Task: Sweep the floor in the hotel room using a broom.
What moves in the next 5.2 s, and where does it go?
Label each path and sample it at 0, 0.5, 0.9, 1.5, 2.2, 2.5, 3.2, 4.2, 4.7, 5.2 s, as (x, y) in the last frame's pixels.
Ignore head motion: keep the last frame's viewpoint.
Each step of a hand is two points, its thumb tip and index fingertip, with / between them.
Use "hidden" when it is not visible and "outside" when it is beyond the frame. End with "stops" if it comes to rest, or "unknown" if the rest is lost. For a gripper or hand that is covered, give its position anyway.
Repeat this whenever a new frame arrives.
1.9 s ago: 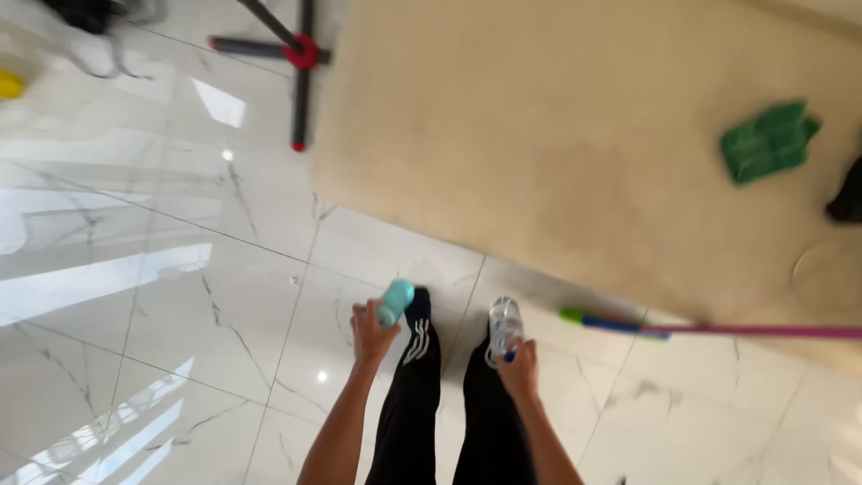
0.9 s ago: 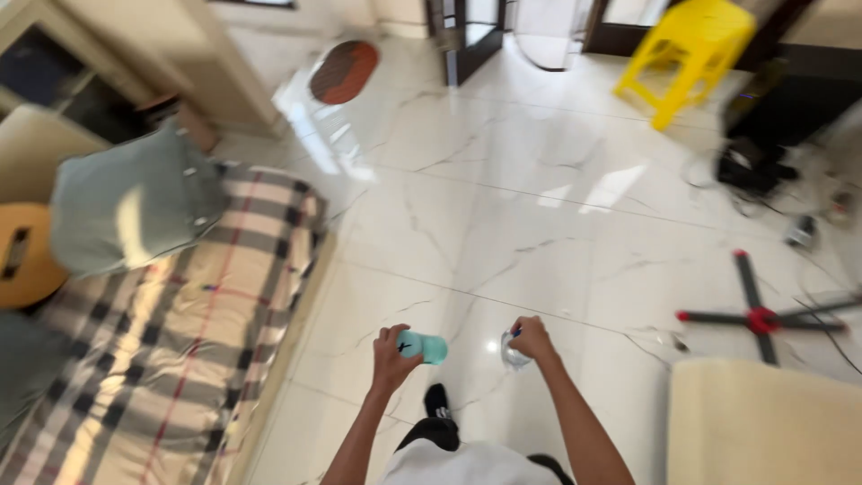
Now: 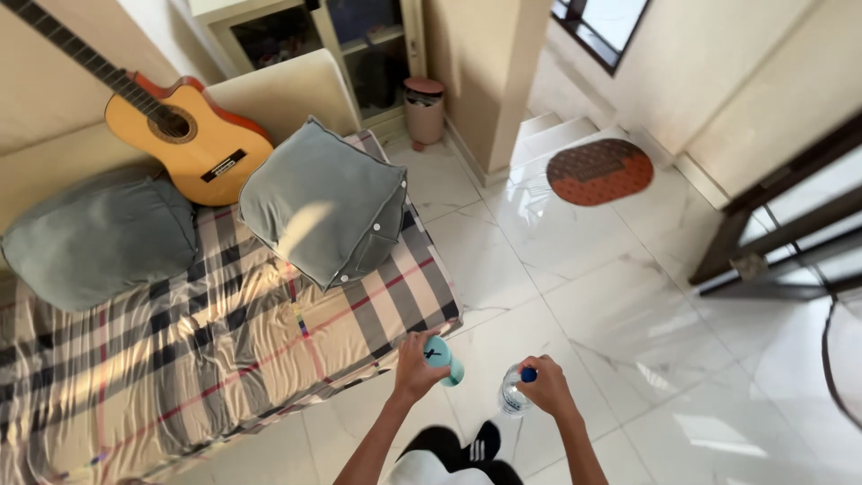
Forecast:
teal translucent bottle: (443, 361) (460, 203) (424, 78) outside outside outside hidden hidden hidden hidden
clear water bottle with blue cap: (517, 391) (510, 187) (469, 55) outside outside outside hidden hidden hidden hidden
left hand: (448, 373)/(437, 336) (466, 207)/(453, 184) (430, 81)/(415, 64) outside outside outside outside (635, 128)/(641, 144) (615, 368)/(618, 410) outside
right hand: (520, 385)/(520, 374) (515, 188)/(516, 178) (470, 53)/(469, 44) outside outside outside outside (645, 104)/(664, 124) (593, 401)/(608, 402) outside

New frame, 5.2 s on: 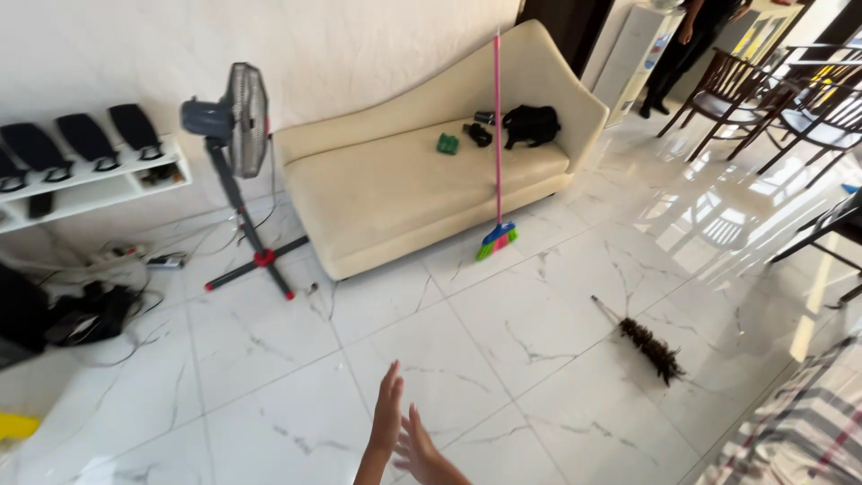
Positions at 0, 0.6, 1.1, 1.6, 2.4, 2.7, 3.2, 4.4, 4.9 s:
pink-handled broom with green and blue head: (498, 155) (498, 155) (500, 151) (473, 153) (426, 217) (390, 239) (309, 231) (287, 240) (295, 243)
left hand: (399, 380)/(395, 361) (377, 210)/(386, 212) (395, 225)/(396, 231) (447, 202)/(446, 207) (428, 140)/(437, 150) (412, 154)/(422, 165) (325, 173)/(338, 176) (287, 207)/(298, 206) (301, 199)/(305, 201)
right hand: (414, 407)/(397, 419) (421, 286)/(431, 279) (493, 131)/(502, 131) (459, 118)/(461, 123) (426, 211)/(426, 209) (389, 241)/(397, 234) (302, 228)/(306, 227) (285, 232)/(283, 229) (298, 243)/(295, 240)

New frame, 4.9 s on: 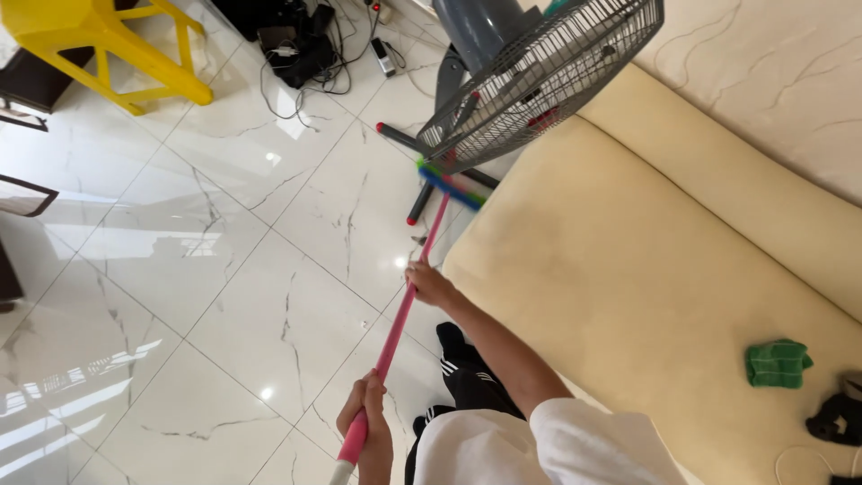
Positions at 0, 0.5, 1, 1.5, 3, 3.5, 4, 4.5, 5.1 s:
pink-handled broom with green and blue head: (419, 269) (373, 322) (417, 266) (383, 313) (294, 423) (366, 421) (407, 478) outside outside
left hand: (368, 381)/(381, 375) (316, 464)/(331, 471) (386, 380)/(396, 383) (362, 435)/(360, 463) outside (400, 437)/(390, 389) (445, 446)/(433, 449) (507, 469)/(505, 468) outside
right hand: (409, 287)/(410, 281) (365, 347)/(367, 343) (415, 282)/(415, 281) (382, 334)/(383, 330) (302, 445)/(297, 439) outside outside outside outside

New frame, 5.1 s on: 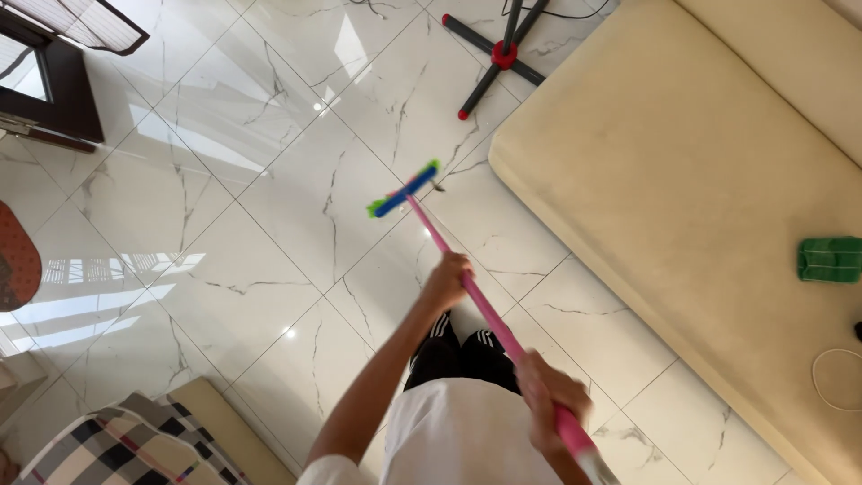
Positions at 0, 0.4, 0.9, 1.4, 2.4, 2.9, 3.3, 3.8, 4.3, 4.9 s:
pink-handled broom with green and blue head: (451, 257) (416, 255) (404, 263) (403, 273) (429, 273) (368, 287) (459, 322) (474, 367) (516, 396) (248, 396)
left hand: (473, 276)/(471, 277) (440, 274)/(441, 273) (449, 284)/(448, 284) (447, 285)/(449, 283) (481, 294)/(480, 291) (413, 300)/(411, 291) (494, 325)/(491, 322) (506, 361)/(503, 362) (544, 387)/(544, 388) (296, 380)/(293, 377)
right hand: (542, 373)/(525, 381) (448, 325)/(447, 337) (465, 361)/(472, 396) (398, 330)/(402, 345) (441, 351)/(436, 359) (429, 365)/(440, 385) (478, 427)/(496, 447) outside outside (278, 437)/(285, 450)

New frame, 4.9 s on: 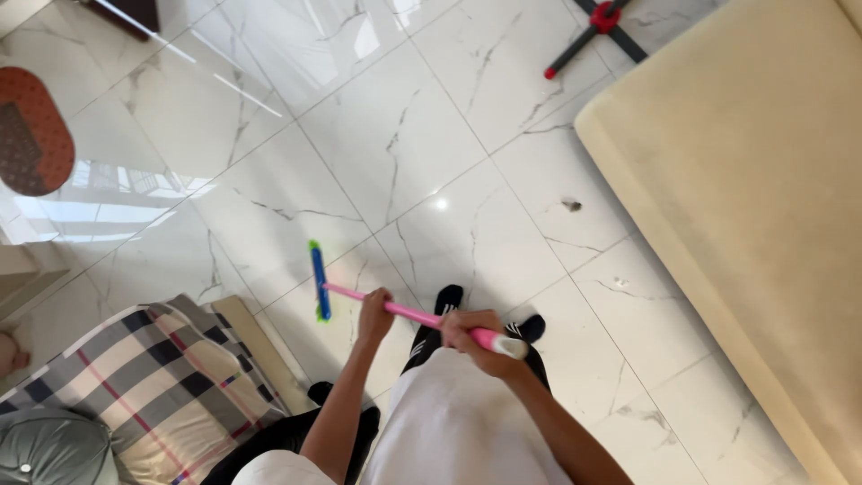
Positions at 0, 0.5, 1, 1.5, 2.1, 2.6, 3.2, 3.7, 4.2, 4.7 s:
pink-handled broom with green and blue head: (372, 300) (372, 299) (480, 277) (521, 268) (675, 249) (681, 225) (664, 174) (729, 285) (706, 289) (804, 458)
left hand: (390, 302)/(389, 298) (401, 311)/(401, 306) (511, 293)/(504, 299) (526, 284)/(524, 285) (645, 278)/(644, 278) (640, 267)/(641, 270) (612, 219)/(615, 220) (673, 322)/(674, 324) (650, 310)/(645, 311) (738, 453)/(736, 457)
right hand: (450, 331)/(456, 346) (411, 337)/(411, 337) (496, 375)/(507, 399) (624, 350)/(622, 378) outside (841, 311)/(819, 335) (843, 254)/(805, 285) outside/(834, 374) (861, 424)/(831, 448) outside

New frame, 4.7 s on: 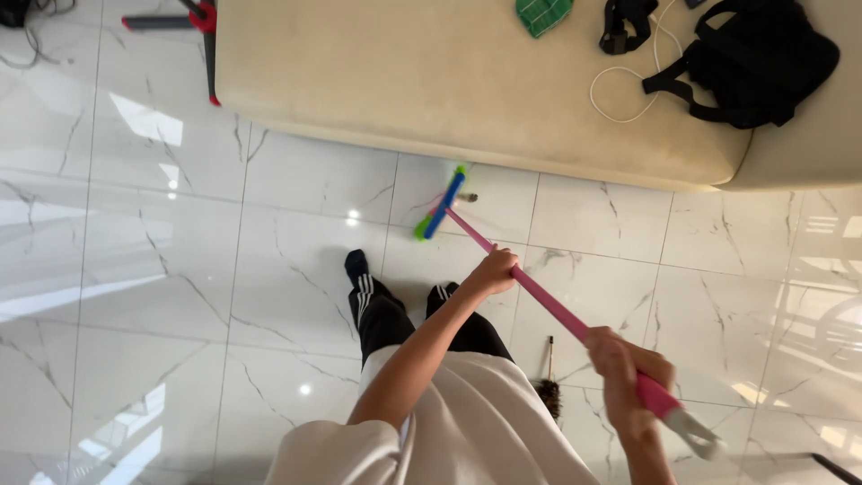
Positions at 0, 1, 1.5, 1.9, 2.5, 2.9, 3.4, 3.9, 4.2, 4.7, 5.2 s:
pink-handled broom with green and blue head: (498, 256) (421, 343) (443, 353) (465, 277) (620, 295) (584, 320) (567, 365) outside outside (454, 470) (484, 418)
left hand: (514, 270)/(515, 275) (458, 340)/(457, 340) (468, 344)/(472, 341) (478, 280)/(478, 277) (606, 309)/(604, 306) (576, 323)/(573, 325) (582, 344)/(579, 347) (414, 465)/(413, 464) (417, 469)/(410, 468) (486, 417)/(487, 421) (501, 378)/(499, 377)
right hand: (602, 340)/(587, 350) (532, 480)/outside outside (580, 366)/(573, 389) (789, 406)/(772, 432) (740, 415)/(743, 439) outside outside outside outside outside

